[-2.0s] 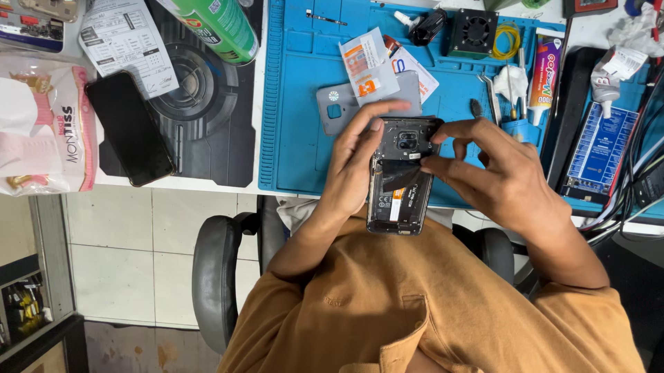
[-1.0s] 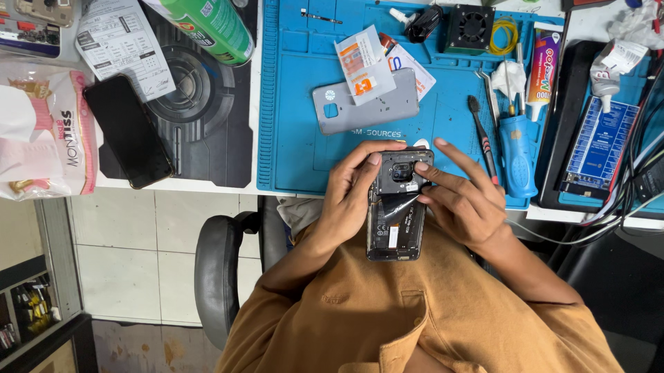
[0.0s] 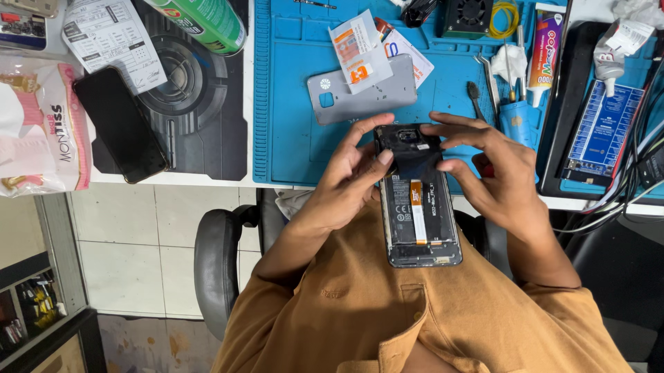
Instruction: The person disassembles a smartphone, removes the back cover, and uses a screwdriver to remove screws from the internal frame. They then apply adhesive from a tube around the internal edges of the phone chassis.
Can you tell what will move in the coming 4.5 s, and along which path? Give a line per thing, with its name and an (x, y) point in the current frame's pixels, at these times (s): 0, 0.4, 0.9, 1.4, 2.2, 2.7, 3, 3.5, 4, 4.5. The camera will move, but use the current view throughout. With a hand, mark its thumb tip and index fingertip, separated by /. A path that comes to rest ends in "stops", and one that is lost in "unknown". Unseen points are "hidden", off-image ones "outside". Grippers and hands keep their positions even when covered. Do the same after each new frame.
opened black smartphone without back cover: (417, 195) (422, 197) (417, 201) (413, 207) (409, 201) (402, 205) (403, 204) (404, 199) (402, 181) (402, 163)
left hand: (387, 155)/(391, 120) (396, 165)/(397, 118) (398, 182)/(403, 133) (395, 171)/(413, 159) (409, 185)/(401, 177) (398, 175)/(397, 170) (398, 180)/(397, 167) (386, 166)/(400, 157) (377, 147)/(394, 138) (375, 142)/(386, 123)
right hand: (433, 164)/(444, 145) (433, 188)/(426, 161) (439, 144)/(439, 128) (437, 169)/(443, 155) (422, 189)/(431, 179) (421, 176)/(420, 164) (425, 172)/(420, 159) (430, 160)/(422, 148) (429, 152)/(424, 155) (431, 141)/(418, 123)

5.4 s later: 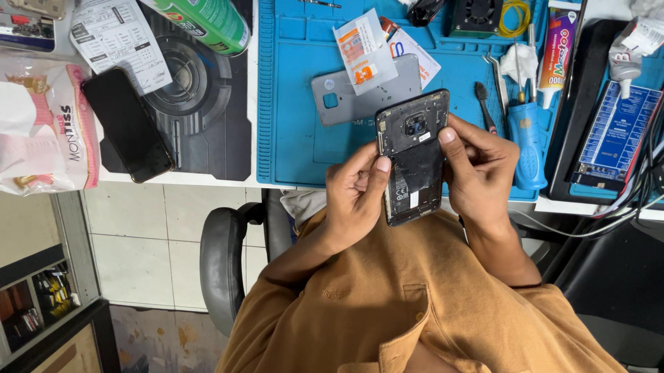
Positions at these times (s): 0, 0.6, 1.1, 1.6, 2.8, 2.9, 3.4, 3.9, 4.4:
opened black smartphone without back cover: (414, 159) (406, 159) (373, 172) (306, 180) (328, 150) (328, 149) (351, 155) (351, 148) (352, 149)
silver precision screwdriver with red cap: hidden hidden hidden (412, 221) (430, 103) (430, 103) (429, 115) (420, 129) (413, 128)
left hand: (387, 158)/(398, 141) (380, 153)/(386, 139) (346, 145)/(362, 134) (280, 157)/(296, 130) (324, 127)/(328, 107) (326, 127)/(331, 107) (357, 134)/(359, 117) (357, 132)/(357, 125) (359, 133)/(360, 126)
right hand: (445, 132)/(442, 113) (439, 139)/(437, 128) (396, 144)/(397, 151) (403, 152)/(385, 174) (402, 102)/(406, 94) (403, 102)/(408, 95) (400, 116)/(407, 109) (393, 127)/(404, 120) (381, 118)/(394, 109)

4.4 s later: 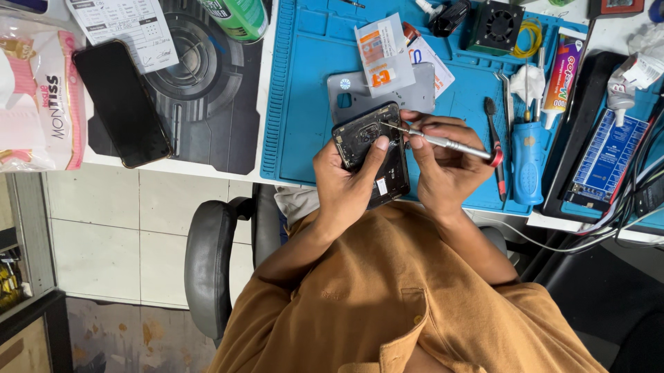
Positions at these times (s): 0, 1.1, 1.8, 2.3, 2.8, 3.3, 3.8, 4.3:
opened black smartphone without back cover: (372, 155) (374, 155) (374, 156) (373, 151) (378, 158) (381, 165) (383, 166) (378, 162)
silver precision screwdriver with red cap: (444, 142) (441, 162) (436, 162) (433, 162) (446, 146) (453, 141) (450, 147) (439, 132)
left hand: (383, 140)/(383, 134) (385, 140)/(383, 134) (387, 139)/(386, 132) (382, 137)/(380, 130) (385, 139)/(384, 128) (389, 140)/(388, 106) stops
right hand: (412, 129)/(427, 121) (405, 138)/(424, 137) (401, 138)/(420, 135) (400, 142)/(411, 141) (413, 134)/(495, 132) (444, 131)/(495, 121) (445, 136)/(474, 144) (456, 148)/(465, 126)

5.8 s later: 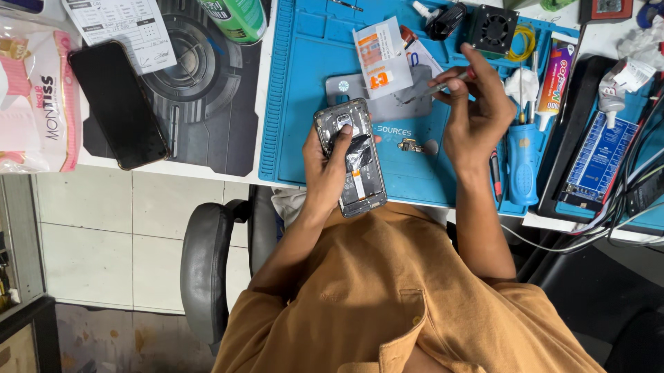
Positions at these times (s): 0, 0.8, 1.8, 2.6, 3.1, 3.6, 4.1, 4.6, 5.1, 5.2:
opened black smartphone without back cover: (351, 157) (368, 155) stops
silver precision screwdriver with red cap: (437, 87) (445, 116) (440, 112) (467, 128) (465, 133) (468, 143) (478, 136) (419, 141) (412, 143) (414, 144)
left hand: (350, 125)/(355, 111) (379, 129)/(387, 122) (388, 136)/(392, 129) (392, 138)/(391, 131) (389, 141)/(387, 135) (394, 144)/(394, 136) (398, 149)/(399, 138) (397, 147)/(394, 133) stops
right hand: (447, 67)/(463, 37) (452, 108)/(499, 73) (452, 96)/(492, 55) (485, 116)/(554, 80) (481, 131)/(544, 100) (486, 145)/(543, 113) (496, 137)/(558, 112) (432, 132)/(475, 119) (435, 134)/(448, 131) (437, 135)/(451, 135)

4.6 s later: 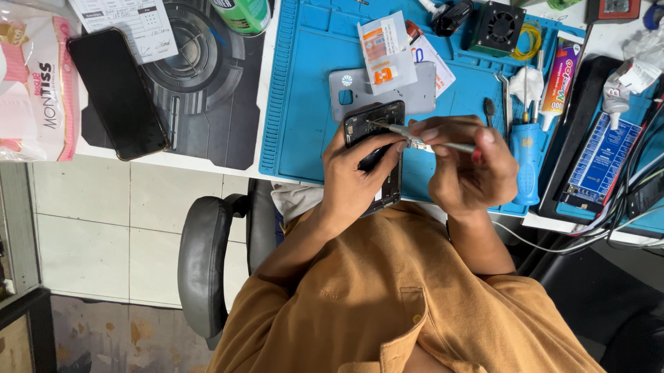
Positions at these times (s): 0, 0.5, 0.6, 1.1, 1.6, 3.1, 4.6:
opened black smartphone without back cover: (375, 156) (374, 156) (375, 156) (374, 157) (380, 162) (383, 163) (386, 175)
silver precision screwdriver with red cap: (427, 140) (420, 142) (422, 143) (417, 137) (423, 132) (476, 141) (486, 137)
left hand: (402, 146)/(400, 131) (398, 143)/(396, 132) (398, 145)/(396, 132) (396, 140)/(394, 129) (403, 146)/(402, 134) (408, 152)/(408, 139) (407, 151)/(412, 148)
right hand: (439, 131)/(487, 119) (442, 133)/(460, 130) (444, 134)/(463, 135) (422, 151)/(440, 132) (414, 151)/(430, 130) (488, 142)/(537, 105) (503, 139)/(545, 133)

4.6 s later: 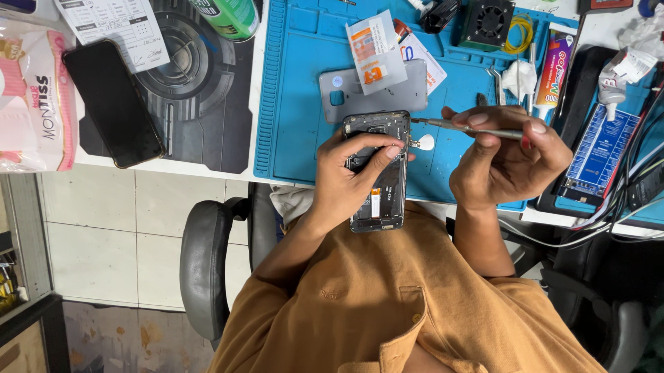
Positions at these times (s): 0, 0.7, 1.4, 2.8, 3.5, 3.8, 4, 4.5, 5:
silver precision screwdriver with red cap: (472, 130) (472, 129) (451, 138) (482, 148) (465, 148) (481, 149) (473, 153) stops
right hand: (490, 131)/(530, 123) (491, 130)/(534, 123) (442, 157)/(466, 138) (510, 161)/(570, 138) (475, 156)/(517, 133) (493, 158)/(557, 136) (484, 163)/(543, 145) (497, 155)/(566, 138) (486, 154)/(541, 157)

